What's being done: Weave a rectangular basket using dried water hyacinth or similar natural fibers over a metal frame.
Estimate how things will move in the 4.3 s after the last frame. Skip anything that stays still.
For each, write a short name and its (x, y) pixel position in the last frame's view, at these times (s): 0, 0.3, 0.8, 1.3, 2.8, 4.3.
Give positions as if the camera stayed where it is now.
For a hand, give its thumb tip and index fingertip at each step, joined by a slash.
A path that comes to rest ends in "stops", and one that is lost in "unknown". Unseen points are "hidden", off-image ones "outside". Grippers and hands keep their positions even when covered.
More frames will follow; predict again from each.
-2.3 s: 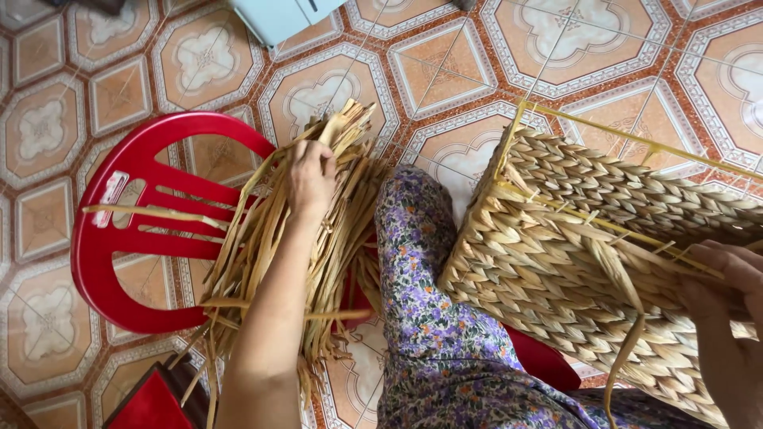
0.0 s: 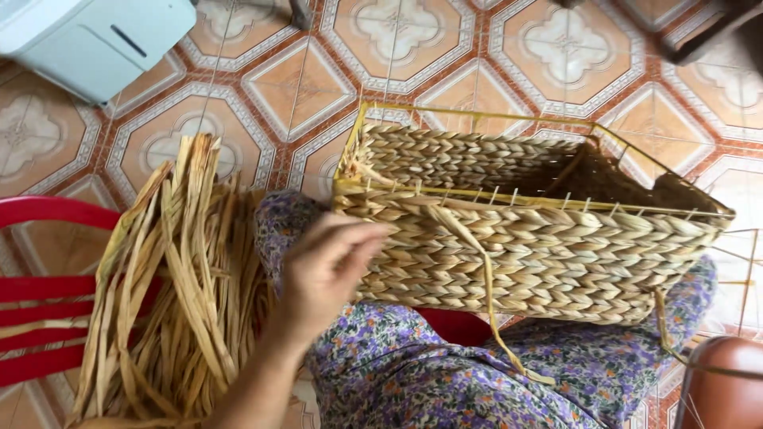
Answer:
woven rectangular basket on metal frame: (525, 226) (536, 224) (537, 217) (541, 219) (538, 218) (545, 217)
long dried water hyacinth strand: hidden (677, 282) (662, 281) (662, 283) (598, 235) (646, 253)
long dried water hyacinth strand: (489, 298) (489, 298) (487, 307) (491, 284) (517, 323) (539, 241)
left hand: (373, 239)/(375, 229) (452, 214)/(448, 197) (445, 233)/(443, 222) (451, 208)/(443, 199) (478, 217)/(476, 209) (493, 208)/(500, 202)

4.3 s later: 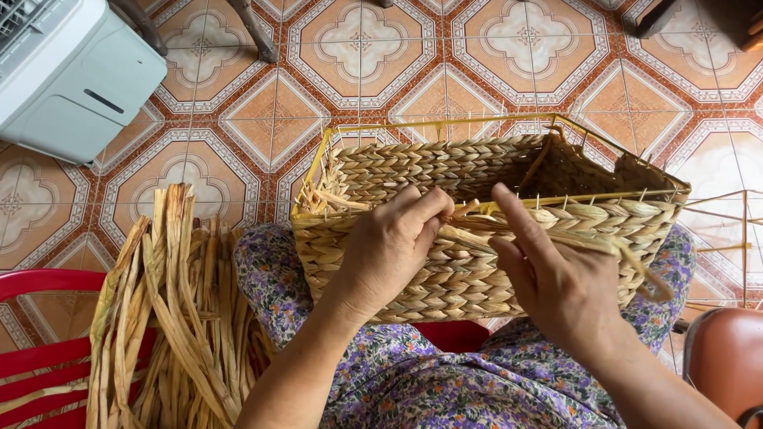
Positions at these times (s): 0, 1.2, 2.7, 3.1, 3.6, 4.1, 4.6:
long dried water hyacinth strand: (584, 243) (609, 205) (602, 184) (575, 208) (578, 203) (562, 196) (590, 202)
long dried water hyacinth strand: (489, 243) (503, 263) (586, 278) (522, 269) (598, 309) (645, 159) (534, 273)
left hand: (441, 217)/(445, 211) (459, 232)/(457, 213) (457, 212)/(459, 208) (450, 211)/(454, 211) (449, 218)/(448, 207) (463, 231)/(457, 226) (452, 254)/(456, 242)
right hand: (490, 245)/(497, 197) (505, 246)/(506, 217) (482, 235)/(492, 205) (524, 227)/(547, 216) (462, 257)/(469, 223) (603, 217)/(594, 194) (467, 235)/(458, 213)

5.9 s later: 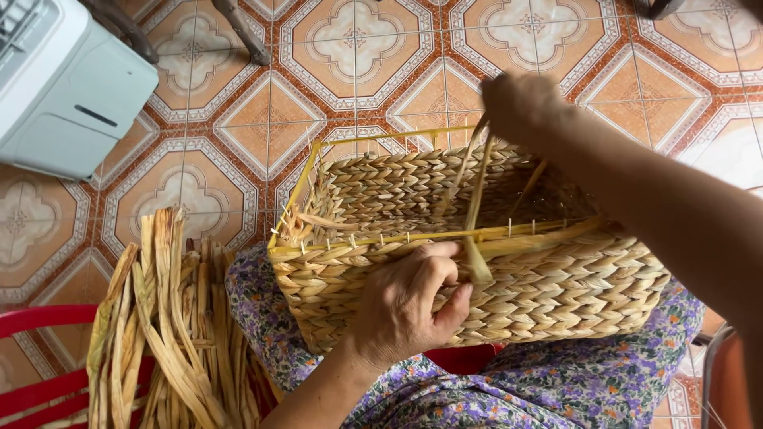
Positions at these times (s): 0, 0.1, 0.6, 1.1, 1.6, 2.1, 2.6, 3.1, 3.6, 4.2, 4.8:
woven rectangular basket on metal frame: (467, 242) (468, 243) (472, 238) (480, 229) (480, 230) (482, 236) (494, 236) (466, 232) (470, 236) (471, 241) (459, 235)
long dried water hyacinth strand: (560, 236) (560, 236) (560, 236) (560, 236) (560, 236) (569, 236) (552, 226) (552, 226) (552, 226) (561, 227) (592, 277)
long dried water hyacinth strand: (479, 179) (509, 166) (490, 156) (524, 195) (539, 206) (555, 219) (537, 188) (397, 187) (346, 254) (571, 295) (541, 334)
left hand: (469, 284)/(448, 277) (469, 289)/(448, 275) (440, 243)/(417, 213) (427, 233)/(426, 209) (510, 255)/(528, 226) (526, 237)/(533, 214) (499, 221)/(502, 220) (334, 194)/(352, 191) (365, 251)/(411, 186) outside/(703, 426) (460, 245)/(463, 230)
right hand: (501, 120)/(511, 118) (533, 98)/(542, 92) (495, 213)/(500, 208) (536, 205)/(523, 213) (525, 198)/(525, 222) (518, 192)/(505, 220) (608, 94)/(585, 100) (665, 242)/(630, 228) (658, 254)/(631, 238) (543, 287)/(564, 239) (571, 385)/(543, 376)

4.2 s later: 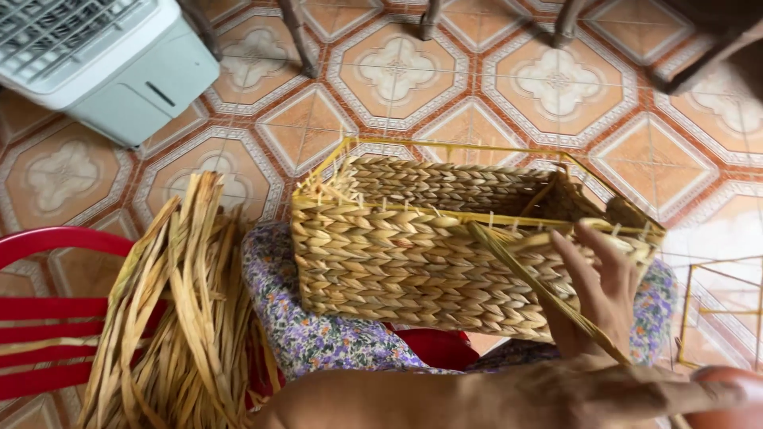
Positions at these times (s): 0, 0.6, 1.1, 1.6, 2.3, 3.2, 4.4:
long dried water hyacinth strand: (554, 241) (579, 292) (600, 298) (552, 241) (596, 229) (535, 275) (619, 251)
long dried water hyacinth strand: (554, 298) (521, 325) (530, 308) (516, 245) (538, 252) (568, 240) (565, 245)
left hand: outside/(658, 427) (462, 242)/(466, 228) (460, 215)/(461, 207) (488, 225)/(501, 216) (501, 242)/(508, 226) (506, 231)/(515, 227) (526, 222)/(526, 214)
right hand: (531, 290)/(552, 244) (539, 367)/(516, 360) (485, 245)/(478, 223) (524, 265)/(535, 240) (573, 270)/(575, 251) (569, 257)/(581, 233) (555, 250)/(557, 210)

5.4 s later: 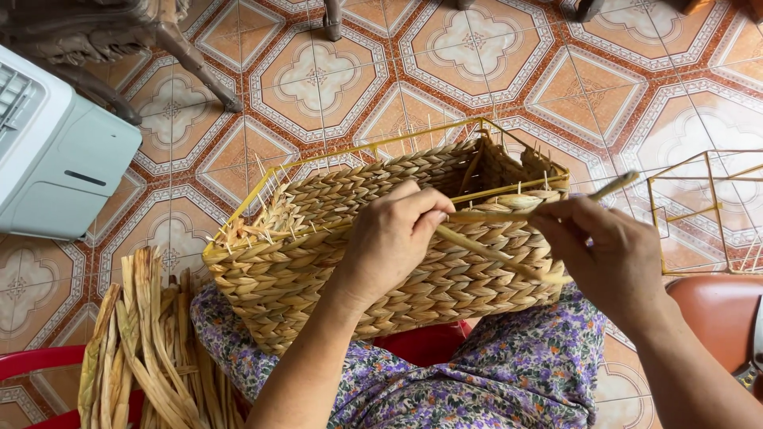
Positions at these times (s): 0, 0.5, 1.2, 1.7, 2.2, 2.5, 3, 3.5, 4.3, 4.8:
long dried water hyacinth strand: (495, 255) (485, 247) (546, 203) (506, 166) (515, 209) (541, 216) (495, 284) (507, 291) (561, 220) (514, 239)
long dried water hyacinth strand: (536, 212) (527, 239) (539, 226) (493, 251) (481, 252) (484, 275) (516, 226) (520, 227) (517, 226) (554, 208)
left hand: (441, 212)/(446, 208) (444, 207)/(442, 198) (461, 235)/(461, 211) (449, 213)/(444, 213) (448, 216)/(448, 208) (463, 216)/(462, 215) (462, 226)/(469, 216) (476, 217)/(470, 216) (490, 232)/(492, 224) (483, 215)/(483, 215)
right hand: (539, 221)/(544, 210) (506, 272)/(512, 245) (553, 227)/(552, 218) (527, 230)/(500, 204) (481, 227)/(484, 207) (472, 240)/(480, 219) (531, 231)/(551, 232) (537, 238)/(565, 242) (544, 237)/(530, 225) (500, 243)/(506, 221)

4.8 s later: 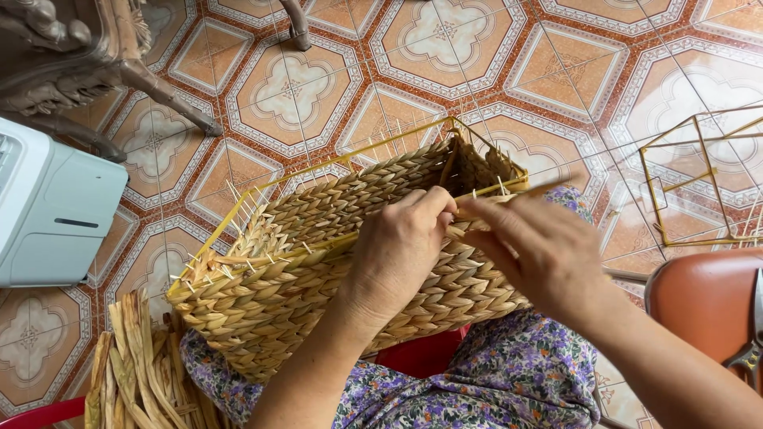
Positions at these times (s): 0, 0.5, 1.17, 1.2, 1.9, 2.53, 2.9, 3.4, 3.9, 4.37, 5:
woven rectangular basket on metal frame: (353, 250) (359, 248) (363, 249) (362, 249) (365, 253) (364, 251) (365, 251) (369, 251) (360, 252) stops
long dried water hyacinth strand: (483, 232) (525, 277) (531, 277) (524, 274) (559, 165) (525, 198) (517, 213) (503, 215) (536, 203) (504, 199) (501, 202)
long dried water hyacinth strand: (519, 195) (490, 210) (496, 214) (496, 213) (480, 221) (512, 240) (524, 237) (514, 210) (501, 179) (510, 214) (527, 214)
left hand: (448, 212)/(448, 212) (455, 213)/(450, 211) (458, 212)/(460, 203) (456, 210)/(459, 200) (456, 212)/(454, 206) (475, 215)/(481, 201) (475, 207)/(475, 197) (481, 212)/(476, 204) (481, 201)/(475, 200) (479, 194)/(475, 160) (416, 225)/(413, 193)
right hand: (470, 238)/(473, 215) (508, 219)/(524, 209) (512, 213)/(527, 200) (513, 214)/(529, 202) (488, 208)/(481, 190) (522, 215)/(529, 188) (533, 219)/(544, 212) (543, 219)/(538, 203) (502, 210)/(505, 205) (524, 199)/(530, 199) (537, 200)/(545, 197)

